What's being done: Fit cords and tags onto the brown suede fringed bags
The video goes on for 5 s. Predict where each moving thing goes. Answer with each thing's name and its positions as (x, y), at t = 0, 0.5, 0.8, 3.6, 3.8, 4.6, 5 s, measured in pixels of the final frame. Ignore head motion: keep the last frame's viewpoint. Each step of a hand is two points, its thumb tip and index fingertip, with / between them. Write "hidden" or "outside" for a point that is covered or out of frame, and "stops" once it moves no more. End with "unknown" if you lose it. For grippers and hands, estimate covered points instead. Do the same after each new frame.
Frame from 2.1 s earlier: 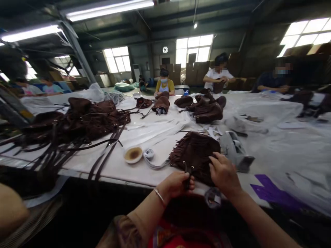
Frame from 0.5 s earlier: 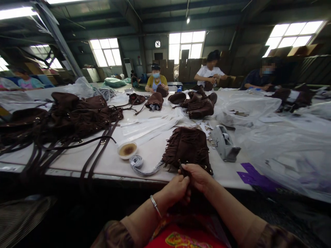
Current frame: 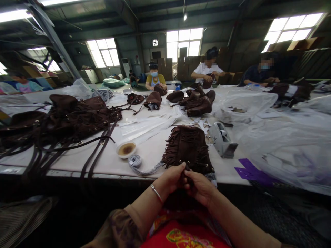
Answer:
white wrapping paper sheet: hidden hidden hidden hidden hidden (287, 195) (198, 178)
left hand: (185, 164)/(190, 174) (185, 161)/(189, 166) stops
right hand: (183, 172)/(184, 177) (184, 176)/(186, 183) (187, 183)/(186, 185) (293, 187)/(297, 190) unknown

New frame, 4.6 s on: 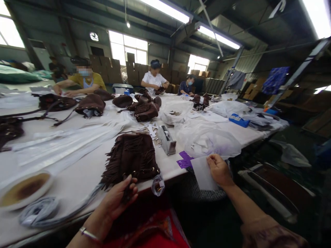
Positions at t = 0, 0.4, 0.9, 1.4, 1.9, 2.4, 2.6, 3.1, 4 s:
white wrapping paper sheet: (204, 173) (143, 189) (136, 210) (135, 194) (126, 190) (131, 191) (132, 188) (133, 189) (123, 187)
right hand: (208, 158)/(208, 160) (150, 173)/(155, 164) (140, 194)/(139, 196) (133, 192)/(132, 186) (125, 189)/(129, 184) (128, 189)/(132, 183) (130, 189)/(132, 185) (134, 187)/(132, 188) (121, 210)/(117, 197)

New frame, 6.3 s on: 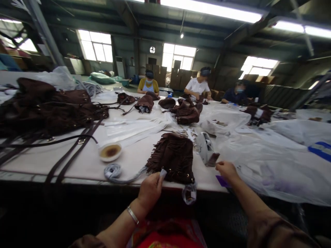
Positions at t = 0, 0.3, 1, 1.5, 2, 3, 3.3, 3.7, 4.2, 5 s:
brown suede fringed bag with cords: (173, 156) (173, 154) (169, 152) (169, 154) (169, 153) (168, 152) (167, 152) (169, 150) (167, 153) (170, 154)
left hand: (161, 177)/(161, 181) (161, 178)/(162, 183) (160, 178)/(160, 182) (159, 179)/(160, 183) (159, 181)/(160, 183) (160, 184)/(161, 184) (160, 186)/(164, 181) (159, 187)/(162, 182) (160, 189)/(164, 184) (161, 191)/(161, 192)
right hand: (213, 165)/(215, 167) (178, 176)/(181, 181) (161, 173)/(162, 174) (162, 178)/(158, 175) (162, 177)/(158, 176) (170, 174)/(159, 175) (166, 175)/(159, 178) (161, 175)/(162, 176) (159, 168)/(157, 170) (160, 187)/(161, 183)

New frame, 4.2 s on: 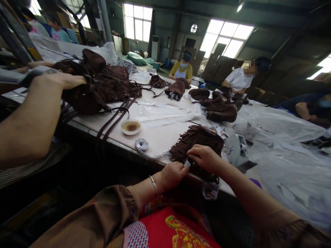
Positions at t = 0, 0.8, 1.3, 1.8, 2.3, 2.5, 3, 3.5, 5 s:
brown suede fringed bag with cords: (200, 143) (201, 145) (200, 145) (201, 147) stops
white wrapping paper sheet: (187, 165) (185, 166) (185, 166) (180, 171) (183, 168) (183, 168) (183, 168) (183, 168) (186, 170)
left hand: (184, 173)/(188, 169) (185, 174)/(184, 175) (185, 169)/(184, 160) (179, 176)/(179, 177) (182, 173)/(181, 174) (182, 172)/(181, 173) (182, 173)/(181, 171) (179, 173)/(179, 174) (181, 177)/(181, 179)
right hand: (190, 154)/(187, 156) (184, 171)/(186, 168) (199, 160)/(193, 156) (191, 168)/(186, 165) (249, 152)/(247, 151) (254, 149)/(254, 153) (257, 160)/(255, 163) (240, 169)/(239, 172) (184, 176)/(186, 173)

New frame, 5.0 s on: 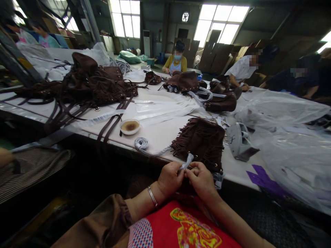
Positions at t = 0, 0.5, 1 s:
left hand: (183, 170)/(184, 172) (187, 168)/(186, 171) (191, 163)/(187, 171)
right hand: (186, 169)/(188, 166) (186, 166)/(188, 173) (189, 165)/(192, 175)

